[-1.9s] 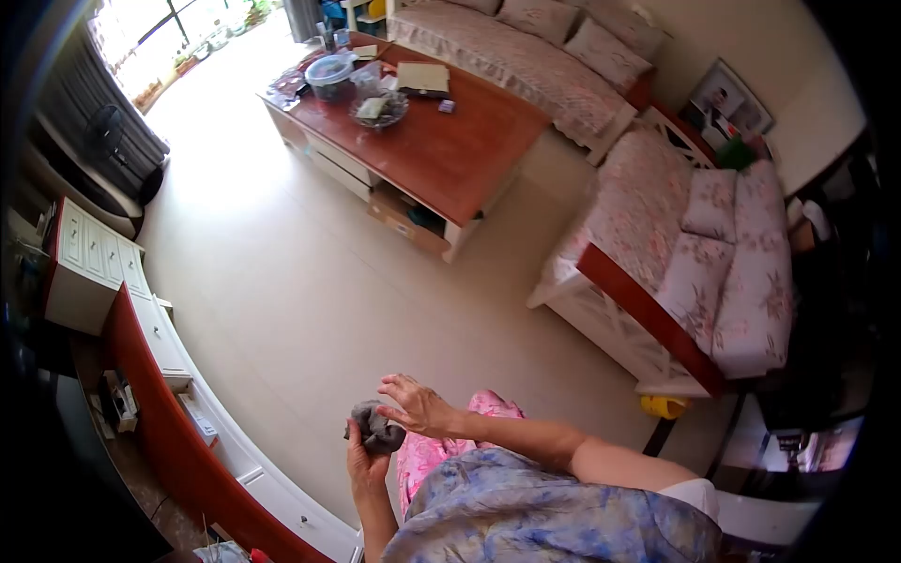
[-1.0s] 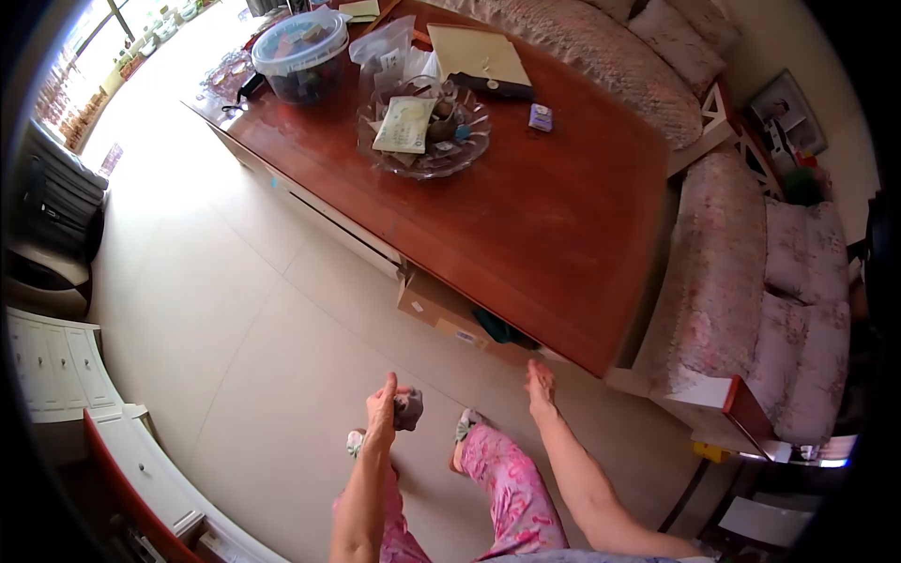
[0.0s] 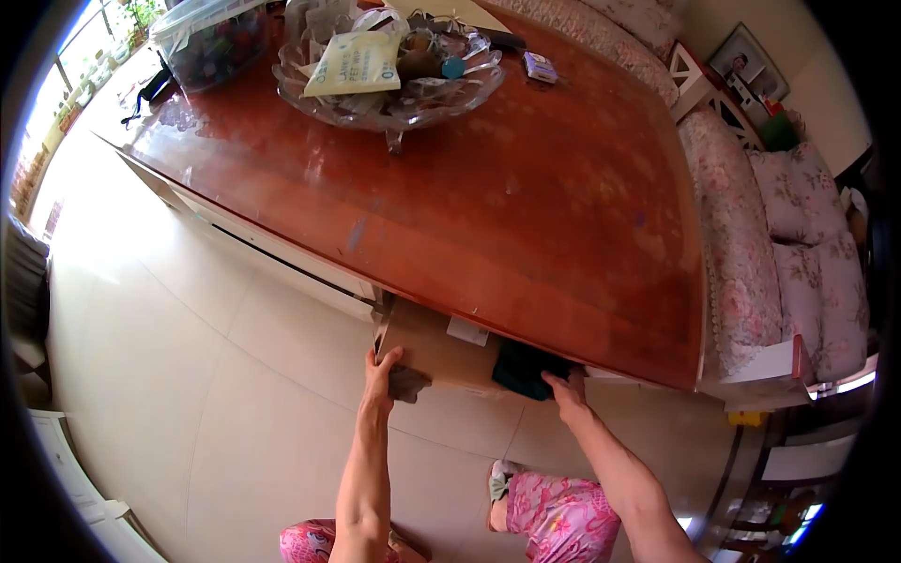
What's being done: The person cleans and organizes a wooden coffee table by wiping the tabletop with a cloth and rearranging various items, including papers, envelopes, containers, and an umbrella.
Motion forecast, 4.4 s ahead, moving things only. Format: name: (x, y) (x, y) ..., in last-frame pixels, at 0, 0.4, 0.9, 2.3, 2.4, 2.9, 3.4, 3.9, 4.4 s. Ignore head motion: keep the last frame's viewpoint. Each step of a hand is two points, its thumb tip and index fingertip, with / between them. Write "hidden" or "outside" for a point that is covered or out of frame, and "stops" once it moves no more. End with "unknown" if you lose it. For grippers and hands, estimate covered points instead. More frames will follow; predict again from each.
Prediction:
gray cleaning cloth: (408, 384) (371, 481) outside outside hidden (848, 376) (801, 262) (750, 319) (812, 278)
flat cardboard box: (458, 352) (429, 406) (354, 542) (798, 318) (818, 303) (837, 272) (813, 279) (775, 299) (763, 270)
dark green tote bag: (529, 370) (510, 415) (456, 533) hidden hidden hidden (833, 245) (786, 285) (794, 291)
left hand: (399, 351)/(389, 344) (361, 450)/(347, 432) outside unknown
right hand: (544, 371)/(563, 359) (535, 468)/(552, 448) outside unknown

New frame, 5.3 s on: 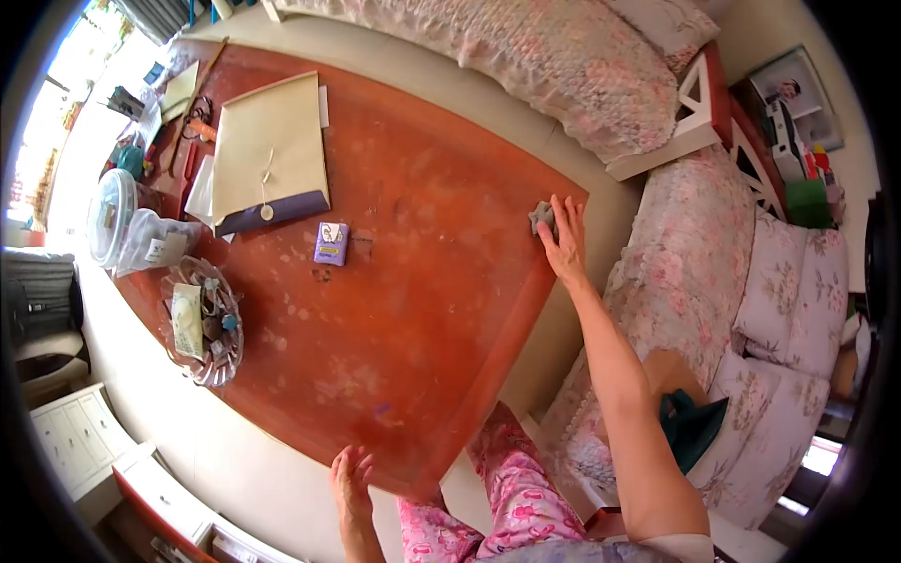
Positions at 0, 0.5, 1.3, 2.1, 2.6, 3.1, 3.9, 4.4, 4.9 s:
gray cleaning cloth: (543, 218) (378, 347) (425, 135) (432, 146) (368, 288) (502, 179) (336, 213) (349, 289) (497, 215)
small purple tissue pack: (331, 243) (331, 243) (318, 250) (297, 252) (298, 249) (301, 250) (292, 259) stops
left hand: (343, 453)/(350, 448) (327, 402)/(332, 395) (333, 261)/(298, 244) (364, 211)/(358, 211) (300, 259)/(292, 256) (341, 230)/(341, 233) (303, 275)/(301, 275) (328, 262)/(327, 259) (351, 270)/(348, 264)
right hand: (545, 227)/(559, 204) (407, 351)/(386, 334) (436, 145)/(429, 132) (427, 158)/(439, 127) (386, 276)/(359, 277) (512, 202)/(502, 184) (351, 223)/(333, 211) (370, 302)/(354, 286) (510, 228)/(502, 204)

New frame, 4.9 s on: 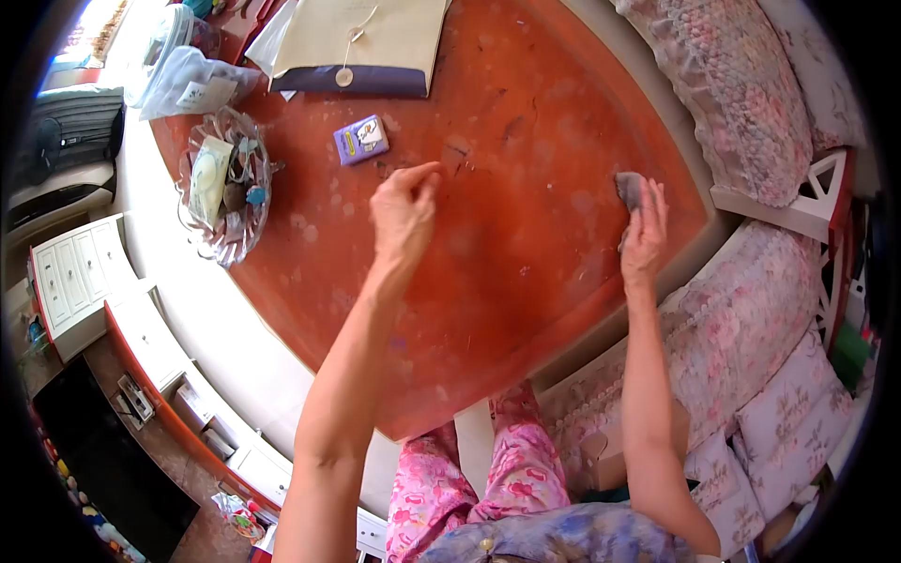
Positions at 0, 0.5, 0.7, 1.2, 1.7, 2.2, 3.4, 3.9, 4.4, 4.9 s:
gray cleaning cloth: (628, 193) (398, 299) (437, 232) (275, 273) (268, 321) (506, 335) (413, 396) (450, 307) (348, 137) (339, 124)
scalloped glass bowl of odds and ends: (224, 186) (224, 186) (224, 186) (224, 186) (224, 186) (224, 186) (224, 186) (224, 186) (228, 184) (176, 248)
left hand: (433, 180)/(431, 170) (287, 396)/(294, 390) (294, 426)/(301, 422) (308, 439)/(314, 434) (311, 451)/(317, 445) (317, 463)/(324, 457) (317, 462)/(323, 454) (222, 284)/(231, 268) (226, 252)/(231, 221) (181, 315)/(180, 275)
right hand: (634, 214)/(639, 184) (395, 342)/(381, 325) (443, 260)/(449, 230) (301, 268)/(285, 260) (288, 324)/(277, 323) (494, 339)/(493, 321) (421, 396)/(416, 382) (448, 330)/(437, 304) (335, 179)/(327, 152) (312, 153)/(326, 129)

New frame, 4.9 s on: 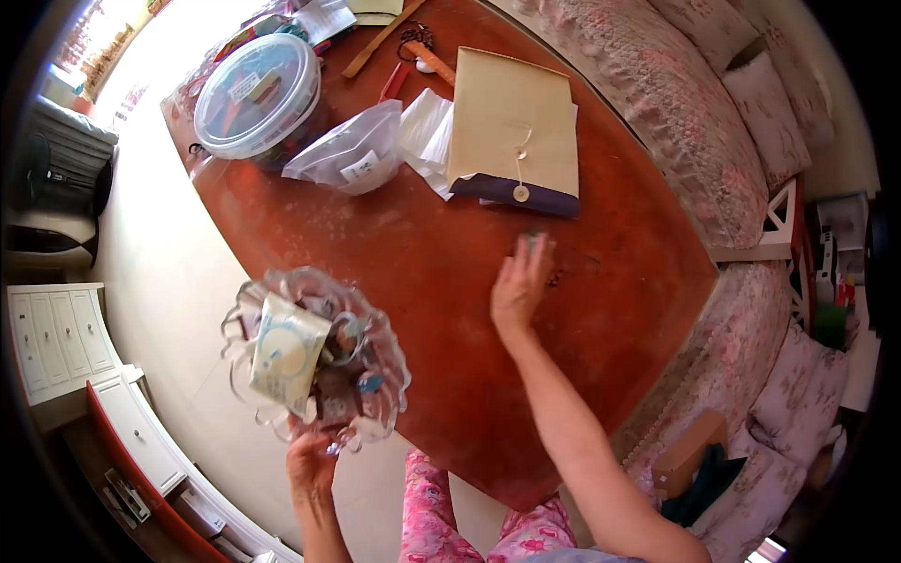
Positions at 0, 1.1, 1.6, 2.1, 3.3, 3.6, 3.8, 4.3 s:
gray cleaning cloth: (534, 239) (319, 325) (412, 406) (395, 412) (590, 415) (647, 363) (461, 442) (458, 498)
scalloped glass bowl of odds and ends: (315, 359) (265, 445) (283, 480) (297, 493) (407, 414) (435, 376) (436, 372) (433, 368)
left hand: (323, 441)/(300, 391) (287, 508)/(270, 475) (303, 530)/(284, 497) (322, 547)/(298, 514) (386, 493)/(368, 442) (414, 464)/(399, 405) (419, 454)/(410, 409) outside/(360, 561)
right hand: (504, 263)/(511, 241) (309, 327)/(295, 321) (389, 409)/(378, 415) (403, 442)/(395, 433) (630, 432)/(626, 412) (655, 386)/(654, 373) (491, 475)/(485, 467) (485, 541)/(474, 532)

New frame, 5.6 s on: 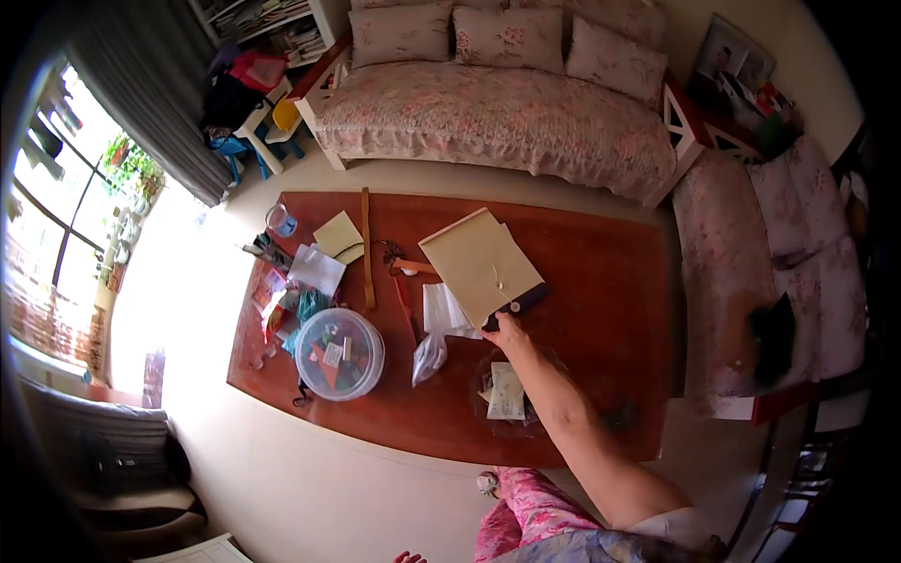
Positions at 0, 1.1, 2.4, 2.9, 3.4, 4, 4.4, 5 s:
tan envelope with navy flap: (483, 267) outside hidden hidden hidden hidden hidden hidden
left hand: (402, 562)/(406, 552) (431, 486)/(436, 456) unknown
right hand: (494, 308)/(495, 307) outside unknown

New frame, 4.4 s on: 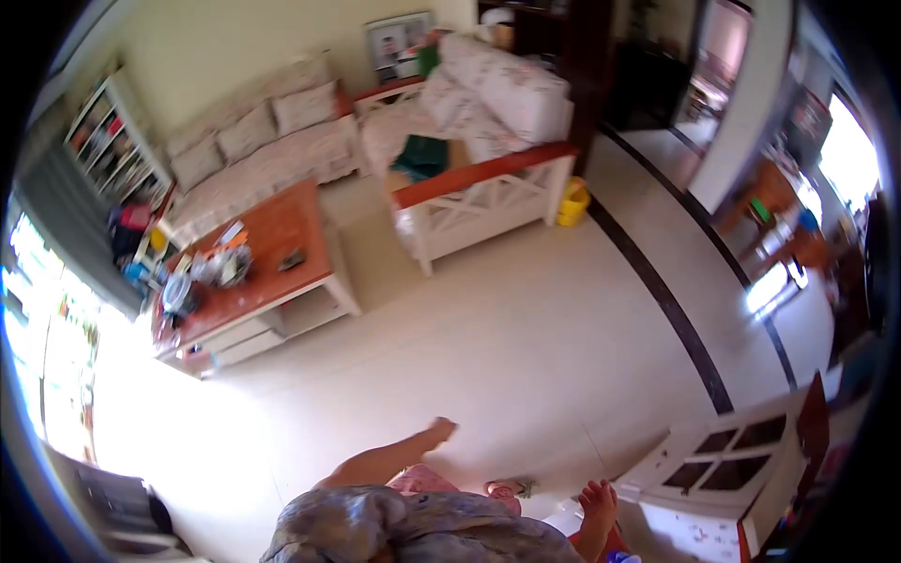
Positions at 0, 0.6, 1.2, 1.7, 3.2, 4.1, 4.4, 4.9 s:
left hand: (446, 437)/(447, 435) (275, 463)/(282, 465) (220, 386)/(228, 391) (201, 328)/(208, 334) (215, 257)/(219, 258) (218, 277)/(218, 275) (203, 309)/(203, 310) (184, 337)/(189, 338)
right hand: (604, 481)/(599, 477) (302, 367)/(303, 369) (239, 297)/(243, 306) (244, 289)/(251, 295) (242, 280)/(245, 286) (220, 286)/(225, 292) (210, 275)/(213, 268) (218, 282)/(218, 271)

